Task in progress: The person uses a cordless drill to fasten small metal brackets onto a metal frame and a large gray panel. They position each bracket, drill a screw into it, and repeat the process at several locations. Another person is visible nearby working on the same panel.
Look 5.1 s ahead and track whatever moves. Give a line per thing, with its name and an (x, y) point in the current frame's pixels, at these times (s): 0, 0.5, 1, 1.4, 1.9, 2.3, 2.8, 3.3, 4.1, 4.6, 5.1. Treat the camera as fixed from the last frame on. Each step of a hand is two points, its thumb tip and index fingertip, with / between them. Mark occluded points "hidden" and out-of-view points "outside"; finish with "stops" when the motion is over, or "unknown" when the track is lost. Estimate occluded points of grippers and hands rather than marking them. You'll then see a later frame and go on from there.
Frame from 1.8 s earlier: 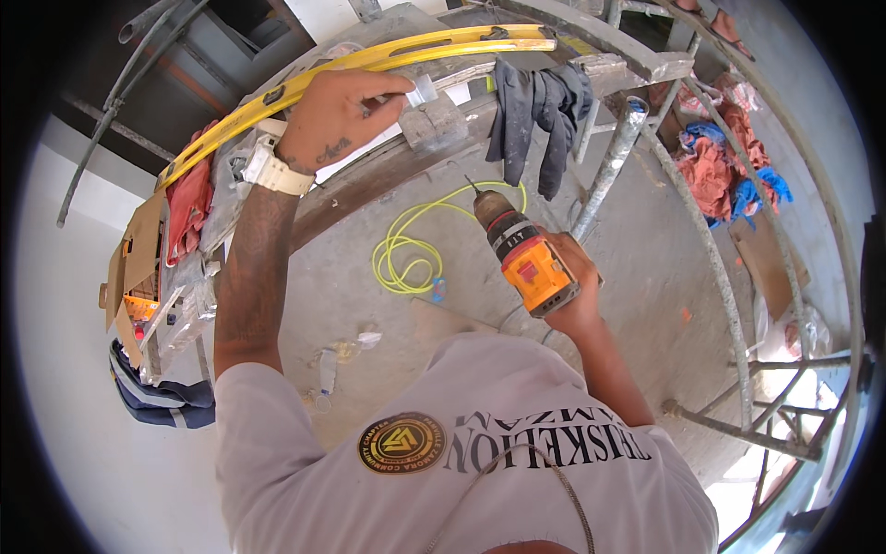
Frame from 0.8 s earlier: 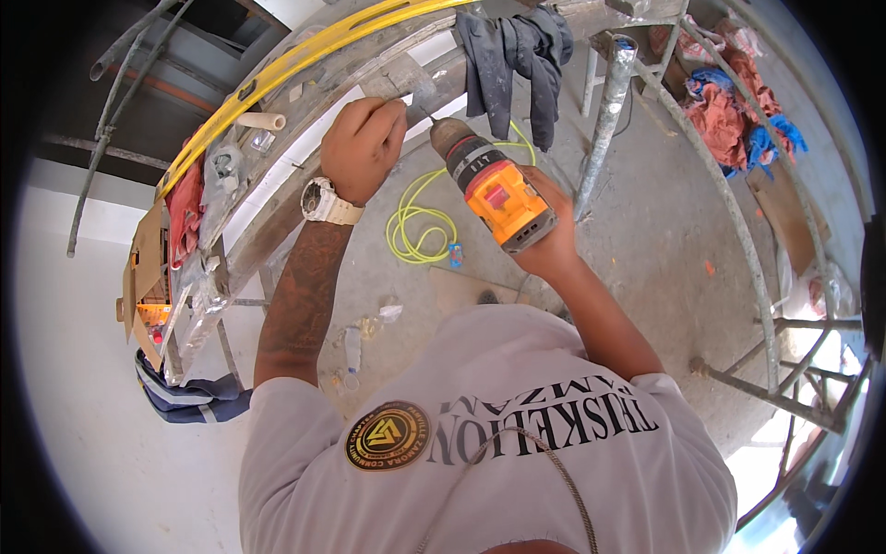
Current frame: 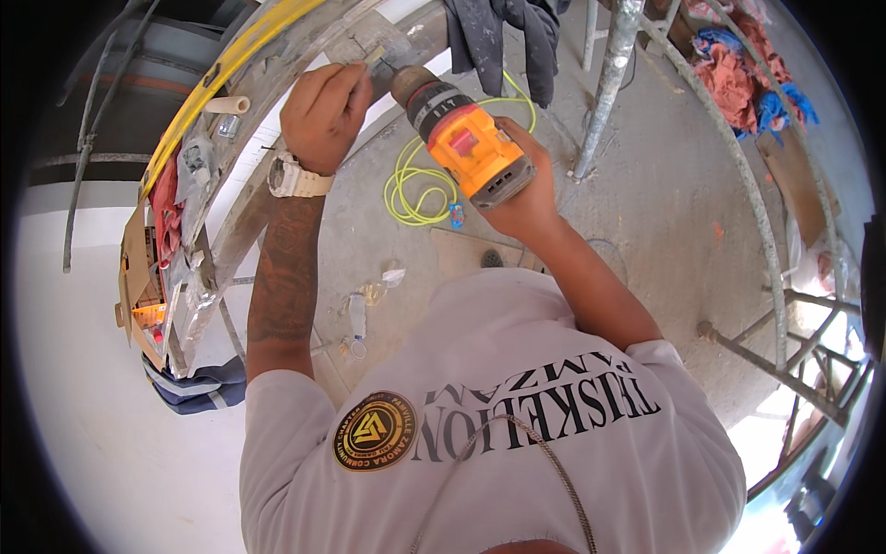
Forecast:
orange cordless drill: (464, 136) (460, 138) (480, 146) (484, 153) (475, 160) (489, 145) (487, 152) (493, 167) (486, 170) (479, 168) (476, 168)
small metal bracket: (375, 58) (380, 57) (345, 62) (351, 55) (382, 62) (399, 48) (390, 56) stops
left hand: (365, 75)/(362, 66) (366, 65)/(362, 59) (328, 59)/(342, 43) (339, 51)/(341, 41) (383, 45)/(389, 38) (399, 31)/(402, 32) (381, 49)/(392, 38) (386, 53)/(368, 39) (380, 55)/(353, 33) (381, 52)/(345, 32) (376, 54)/(328, 38)
right hand: (456, 171)/(463, 134) (447, 181)/(463, 137) (466, 185)/(487, 128) (471, 191)/(493, 131) (463, 206)/(476, 160) (472, 186)/(494, 129) (465, 202)/(480, 151) (470, 214)/(480, 153) (469, 210)/(479, 144) (462, 206)/(472, 142) (463, 204)/(469, 144)

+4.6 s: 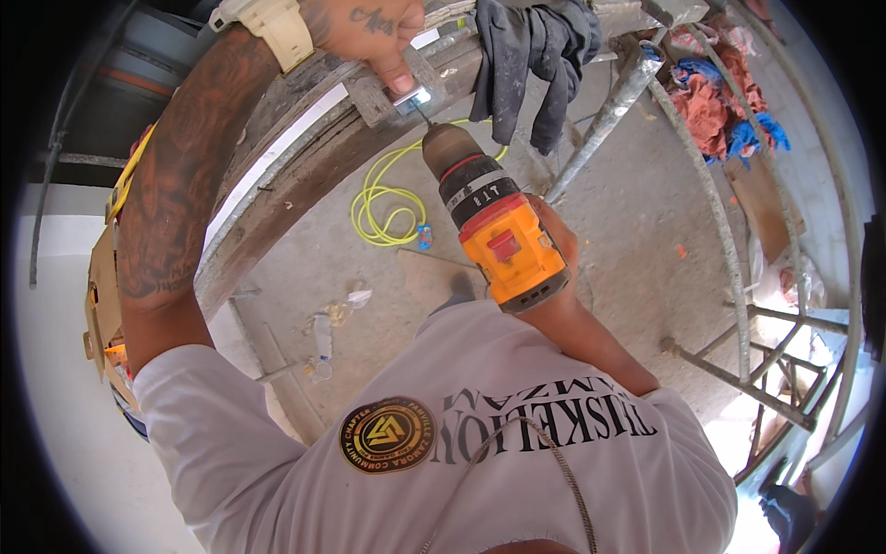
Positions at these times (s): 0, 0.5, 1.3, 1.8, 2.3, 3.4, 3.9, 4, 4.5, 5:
orange cordless drill: (494, 224) (491, 224) (489, 230) (486, 229) (485, 227) (554, 217) (555, 200) (555, 205) (562, 189) (552, 200)
small metal bracket: (411, 100) (409, 100) (412, 101) (412, 100) (408, 101) (394, 90) (376, 85) (341, 95) (226, 149) hidden
left hand: (405, 89)/(366, 59) (400, 90)/(349, 63) (403, 88)/(351, 52) (406, 85)/(352, 51) (396, 90)/(359, 48) (383, 99)/(379, 86) (358, 99)/(355, 76) (301, 90)/(295, 69) (199, 134)/(203, 123) (294, 68)/(281, 67)
right hand: (473, 260)/(491, 199) (473, 257)/(488, 202) (475, 253)/(497, 191) (475, 246)/(496, 188) (478, 248)/(491, 202) (533, 250)/(549, 221) (534, 235)/(551, 214) (534, 240)/(548, 221) (544, 224)/(559, 205) (535, 237)/(563, 207)

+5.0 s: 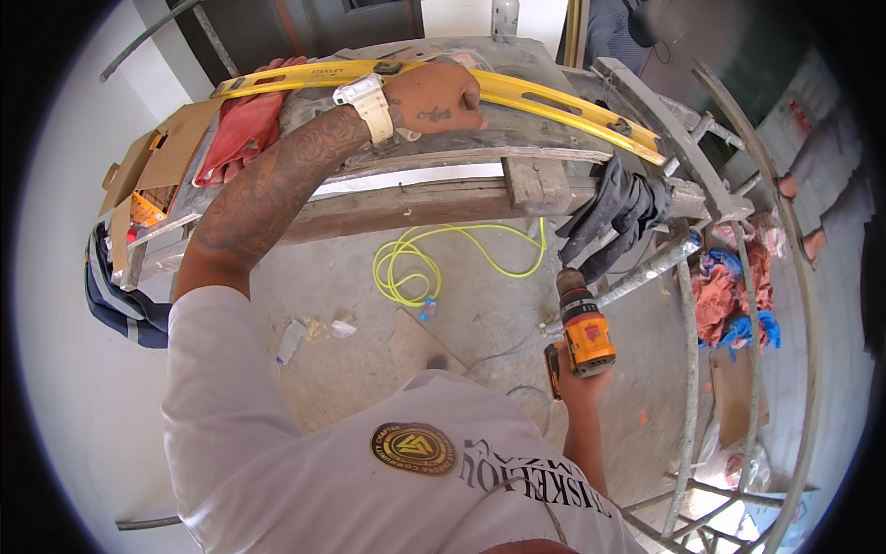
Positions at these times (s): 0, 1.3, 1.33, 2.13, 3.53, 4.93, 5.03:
small metal bracket: hidden hidden hidden (546, 196) (558, 202) stops
left hand: (479, 120)/(464, 109) (532, 189)/(539, 184) (536, 193)/(539, 187) (548, 188)/(553, 185) (559, 196)/(557, 189) (568, 202)/(555, 186) (567, 202)/(550, 190)
right hand: (559, 348)/(589, 333) (561, 362)/(577, 345) (560, 362)/(576, 345) (546, 345)/(568, 318) (539, 345)/(561, 315) (553, 338)/(578, 305) (554, 340)/(580, 308)

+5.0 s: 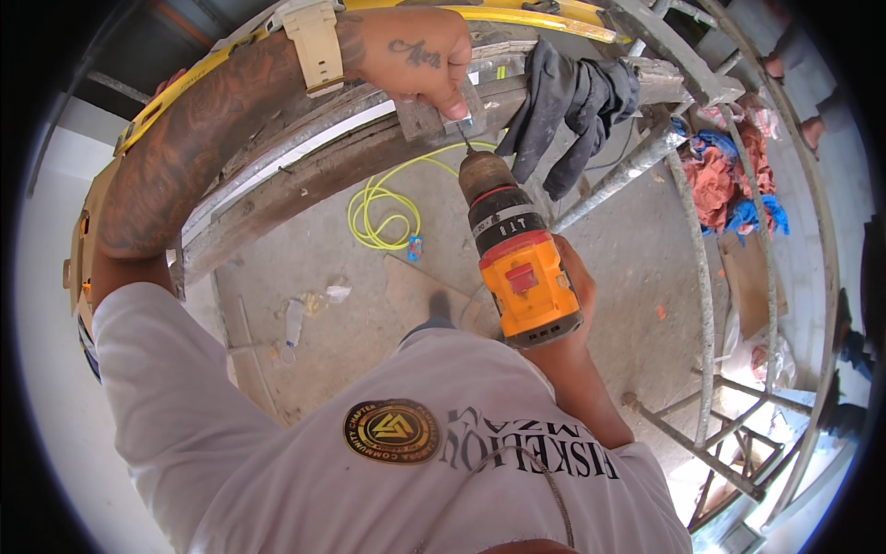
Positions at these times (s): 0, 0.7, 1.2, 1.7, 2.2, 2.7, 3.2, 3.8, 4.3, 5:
orange cordless drill: (518, 256) (517, 259) (507, 264) (500, 267) (504, 264) (503, 265) (494, 266) (485, 266) stops
left hand: (463, 115)/(442, 106) (461, 117)/(434, 99) (458, 116)/(432, 100) (463, 117)/(435, 100) (459, 117)/(431, 98) (460, 116)/(430, 98) (459, 115)/(429, 97) (447, 113)/(419, 93) stops
right hand: (497, 288)/(517, 244) (495, 294)/(515, 244) (493, 289)/(520, 232) (489, 281)/(522, 226) (485, 284)/(516, 230) (485, 286)/(514, 237) (478, 277)/(513, 227) stops

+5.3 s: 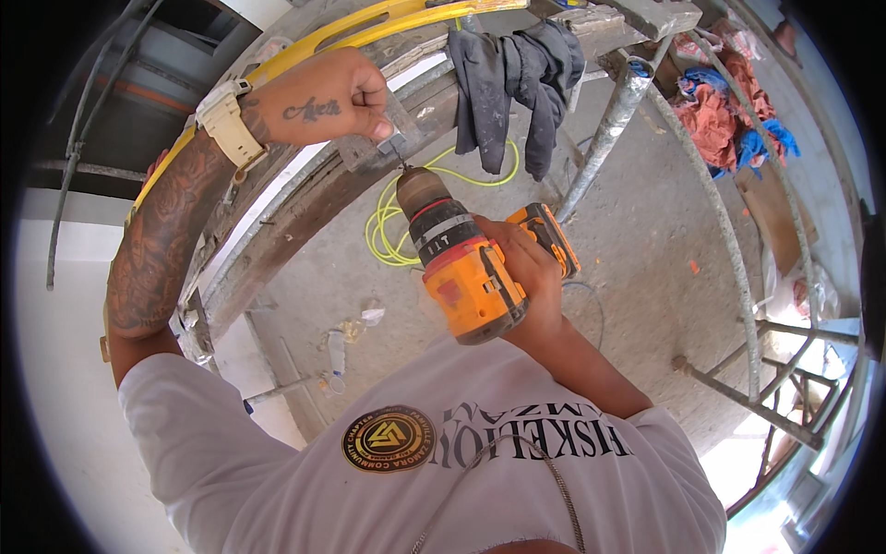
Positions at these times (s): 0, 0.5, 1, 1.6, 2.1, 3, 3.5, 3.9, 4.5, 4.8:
orange cordless drill: (462, 260) (465, 260) (461, 254) (477, 281) (518, 279) (476, 246) (473, 258) stops
right hand: (457, 275)/(472, 221) (457, 278)/(471, 221) (461, 275)/(474, 217) (471, 298)/(484, 248) (504, 308)/(519, 267) (466, 278)/(474, 230) (469, 273)/(477, 225) (469, 273)/(476, 227) (466, 274)/(475, 221) (467, 271)/(477, 216)

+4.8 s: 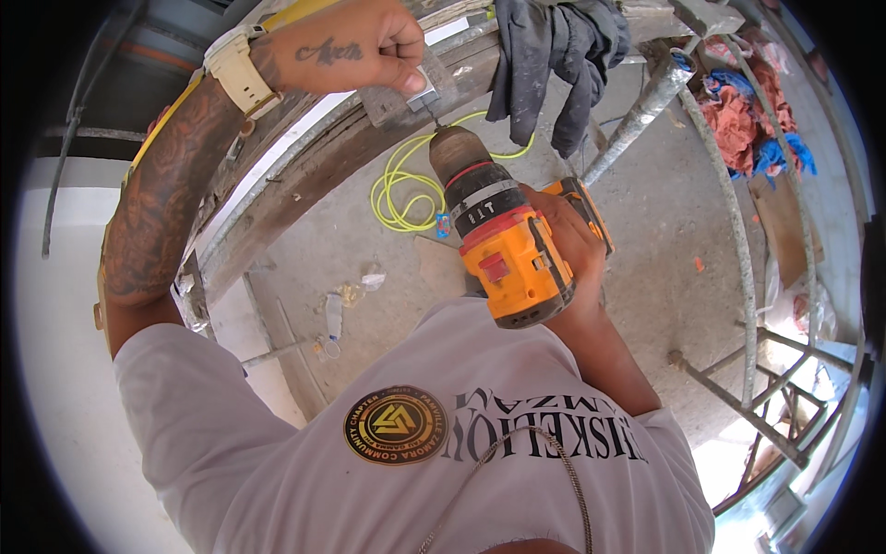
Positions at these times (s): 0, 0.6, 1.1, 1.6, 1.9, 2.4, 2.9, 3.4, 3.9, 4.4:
orange cordless drill: (503, 235) (500, 239) (500, 238) (501, 229) (499, 225) (593, 259) (594, 253) (572, 267) (570, 265) (554, 243)
small metal bracket: (422, 96) (423, 96) (423, 95) (422, 91) (422, 95) (371, 57) (240, 137) hidden hidden hidden
small metal bracket: hidden hidden hidden hidden hidden hidden (276, 78) (293, 74) (320, 70) (413, 85)
left hand: (420, 87)/(389, 81) (428, 89)/(389, 76) (425, 89)/(384, 74) (422, 89)/(387, 78) (416, 88)/(385, 78) (362, 50)/(337, 67) (213, 123)/(190, 147) (290, 74)/(263, 83) (298, 57)/(307, 61) (418, 77)/(426, 71)
right hand: (496, 248)/(514, 190) (495, 249)/(515, 194) (494, 248)/(513, 192) (494, 248)/(509, 196) (496, 251)/(513, 194) (584, 281)/(591, 258) (589, 280)/(596, 256) (568, 299)/(574, 272) (565, 292)/(573, 271) (530, 278)/(545, 246)

